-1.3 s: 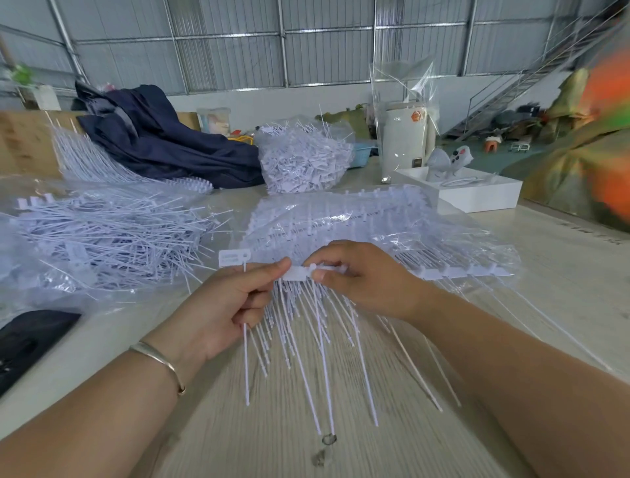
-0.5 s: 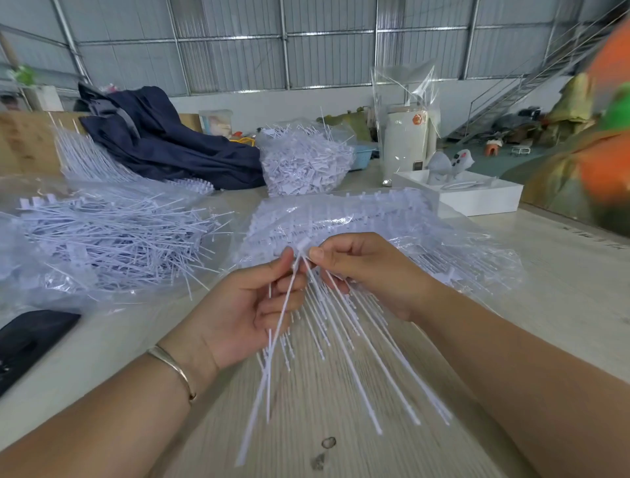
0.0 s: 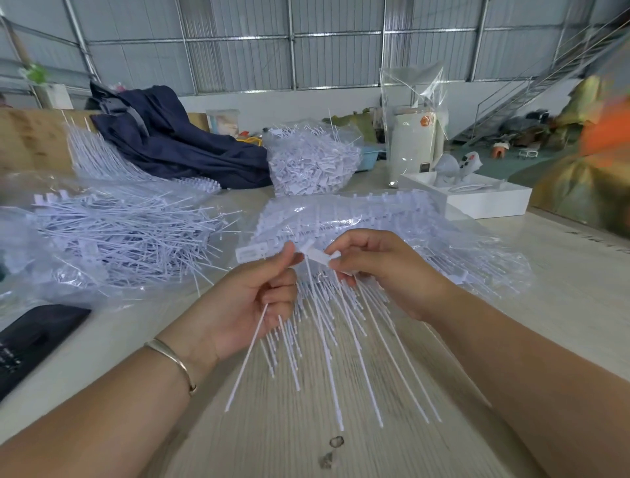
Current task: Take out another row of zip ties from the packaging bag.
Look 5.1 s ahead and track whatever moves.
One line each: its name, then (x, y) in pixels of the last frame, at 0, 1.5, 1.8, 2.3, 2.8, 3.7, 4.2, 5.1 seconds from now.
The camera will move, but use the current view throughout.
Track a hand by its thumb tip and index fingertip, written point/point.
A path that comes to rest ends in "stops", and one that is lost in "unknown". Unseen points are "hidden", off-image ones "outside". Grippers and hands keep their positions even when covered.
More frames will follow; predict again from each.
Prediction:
bunch of separate white zip ties: (268, 296) (278, 296) (265, 291) (258, 293) (257, 291) (276, 296) (259, 297) (251, 292)
left hand: (299, 243)/(299, 263) (317, 256)/(323, 266) (291, 246)/(287, 259) (279, 238)/(273, 269) (309, 272)/(297, 278) (310, 251)/(313, 270) (311, 266)/(288, 274) (297, 265)/(276, 270)
right hand: (331, 263)/(327, 262) (309, 257)/(321, 278) (315, 271)/(324, 273) (316, 265)/(328, 270) (319, 268)/(326, 271) (317, 254)/(331, 259) (328, 263)/(320, 263) (330, 258)/(338, 265)

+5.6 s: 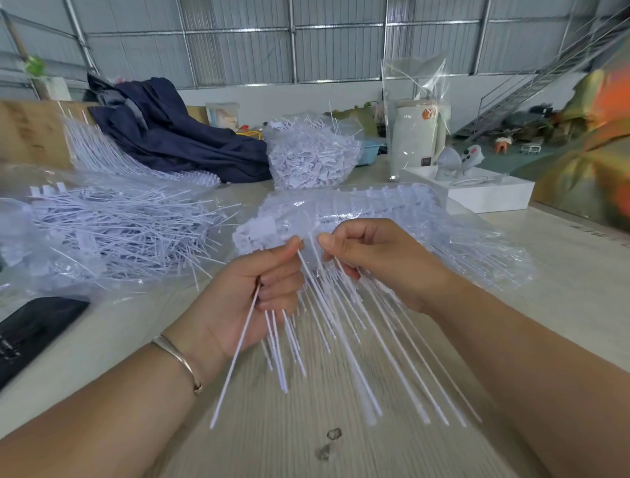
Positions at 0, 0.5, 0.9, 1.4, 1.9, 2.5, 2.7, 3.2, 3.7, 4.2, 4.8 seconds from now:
row of joined white zip ties: (364, 306) (357, 303) (355, 309) (359, 314) (361, 313) (356, 304) (346, 308) (357, 292) (358, 305) (364, 311) (359, 303)
bunch of separate white zip ties: (264, 286) (263, 279) (256, 284) (256, 293) (256, 294) (257, 284) (269, 285) (252, 282) (254, 290) (256, 294) (255, 287)
left hand: (310, 243)/(287, 255) (280, 242)/(277, 247) (290, 253)/(282, 257) (303, 249)/(289, 270) (306, 267)/(277, 270) (290, 234)/(265, 261) (301, 238)/(272, 276) (281, 236)/(267, 253) (291, 245)/(291, 263) (315, 276)/(302, 286) (295, 247)/(269, 264)
right hand: (321, 235)/(329, 262) (329, 253)/(330, 253) (324, 260)/(326, 252) (321, 263)/(320, 256) (330, 261)/(327, 245) (331, 241)/(339, 267) (313, 252)/(328, 277) (331, 240)/(340, 240) (338, 246)/(337, 251) (332, 255)/(334, 257) (332, 239)/(347, 246)

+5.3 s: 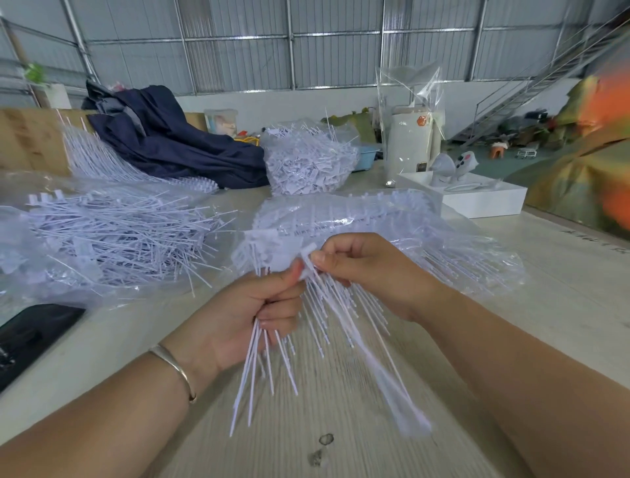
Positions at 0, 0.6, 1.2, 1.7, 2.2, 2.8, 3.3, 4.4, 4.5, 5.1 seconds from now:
row of joined white zip ties: (349, 315) (349, 297) (345, 296) (341, 308) (329, 306) (332, 303) (337, 303) (354, 312) (342, 312) (343, 303)
bunch of separate white zip ties: (262, 298) (261, 293) (260, 294) (260, 295) (248, 291) (267, 296) (268, 299) (255, 290) stops
left hand: (312, 265)/(297, 277) (284, 245)/(283, 271) (302, 276)/(299, 267) (287, 245)/(301, 277) (285, 251)/(264, 270) (294, 245)/(305, 279) (304, 286)/(292, 291) (295, 255)/(305, 282) (296, 253)/(305, 280) (301, 259)/(276, 273)
right hand: (310, 257)/(321, 275) (324, 235)/(338, 251) (329, 247)/(333, 245) (328, 260)/(330, 254) (327, 255)/(330, 257) (322, 249)/(329, 251) (327, 265)/(323, 270) (329, 252)/(343, 273) (324, 257)/(332, 272) (330, 236)/(329, 249)

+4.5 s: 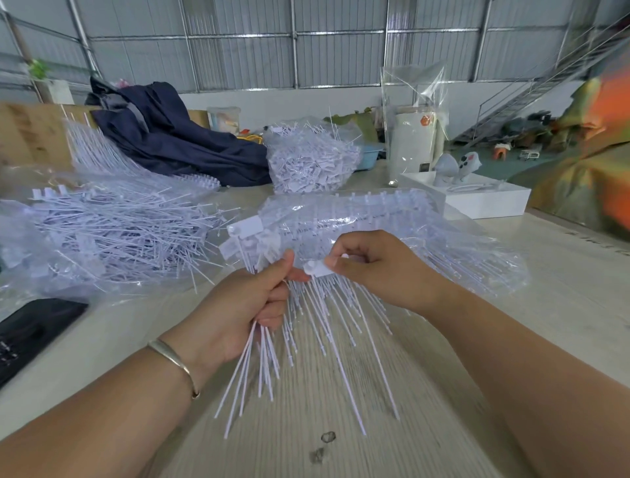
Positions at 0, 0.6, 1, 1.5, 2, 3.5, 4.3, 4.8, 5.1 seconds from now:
row of joined white zip ties: (345, 310) (345, 301) (317, 298) (304, 307) (318, 313) hidden hidden hidden hidden
bunch of separate white zip ties: (258, 288) (257, 284) (254, 283) (275, 285) (263, 286) (252, 269) (252, 249) (228, 200) (104, 166)
left hand: (299, 251)/(308, 278) (304, 257)/(279, 271) (295, 246)/(288, 264) (315, 255)/(316, 280) (310, 268)/(296, 287) (266, 219)/(268, 264) (275, 220)/(300, 246) (199, 224)/(218, 249) (190, 235)/(190, 248)
right hand: (327, 255)/(335, 270) (333, 234)/(332, 247) (340, 249)/(337, 240) (326, 263)/(327, 253) (328, 261)/(315, 261) (294, 280)/(290, 259) (280, 270)/(292, 314) (266, 228)/(286, 253) (157, 184)/(174, 191)

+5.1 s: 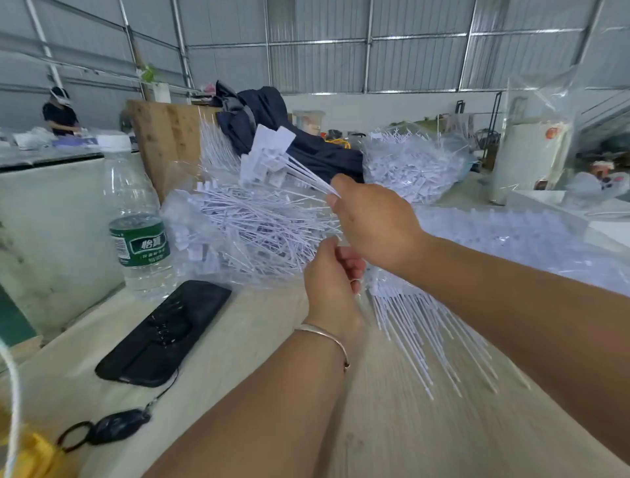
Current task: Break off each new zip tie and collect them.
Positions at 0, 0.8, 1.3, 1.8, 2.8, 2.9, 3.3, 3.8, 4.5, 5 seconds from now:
bunch of separate white zip ties: (297, 169) (240, 203) stops
clear packaging bag of zip tie rows: (497, 256) (497, 256) (497, 256) (497, 256) (502, 264) (503, 264) (497, 260) (487, 264) (487, 262) (506, 270)
right hand: (328, 189)/(343, 196) (269, 216)/(269, 198) (368, 207)/(374, 201) (525, 290)/(539, 306) (526, 302)/(512, 298) (528, 301)/(513, 304) (463, 264)/(450, 239) (449, 247)/(458, 249) (510, 265)/(499, 262) (474, 295)/(485, 289)

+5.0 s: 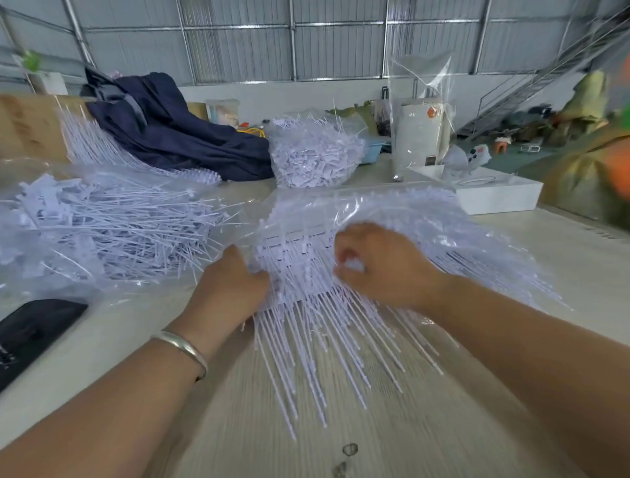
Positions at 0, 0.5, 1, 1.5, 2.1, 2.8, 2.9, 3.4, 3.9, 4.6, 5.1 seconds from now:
clear packaging bag of zip tie rows: (374, 241) (377, 237) (375, 237) (376, 239) (379, 239) (381, 241) (381, 240) (356, 233) (370, 234) stops
row of joined white zip ties: hidden (324, 299) (332, 319) (341, 325) (351, 294) (337, 296) (331, 296) (329, 183) (358, 267) (350, 307) (358, 311)
left hand: (264, 268)/(249, 256) (266, 284)/(265, 275) (297, 293)/(292, 305) (312, 301)/(314, 305) (289, 318)/(295, 301) (281, 242)/(308, 277) (273, 236)/(296, 279) (283, 282)/(290, 303) (264, 257)/(274, 264) (293, 274)/(290, 285) (299, 277)/(299, 280)
right hand: (332, 270)/(341, 262) (326, 273)/(311, 239) (322, 284)/(312, 256) (324, 299)/(297, 277) (332, 258)/(315, 269) (329, 314)/(324, 306) (319, 303)/(319, 298) (313, 193)/(363, 235) (361, 212)/(338, 195) (353, 271)/(342, 247) (326, 259)/(348, 280)

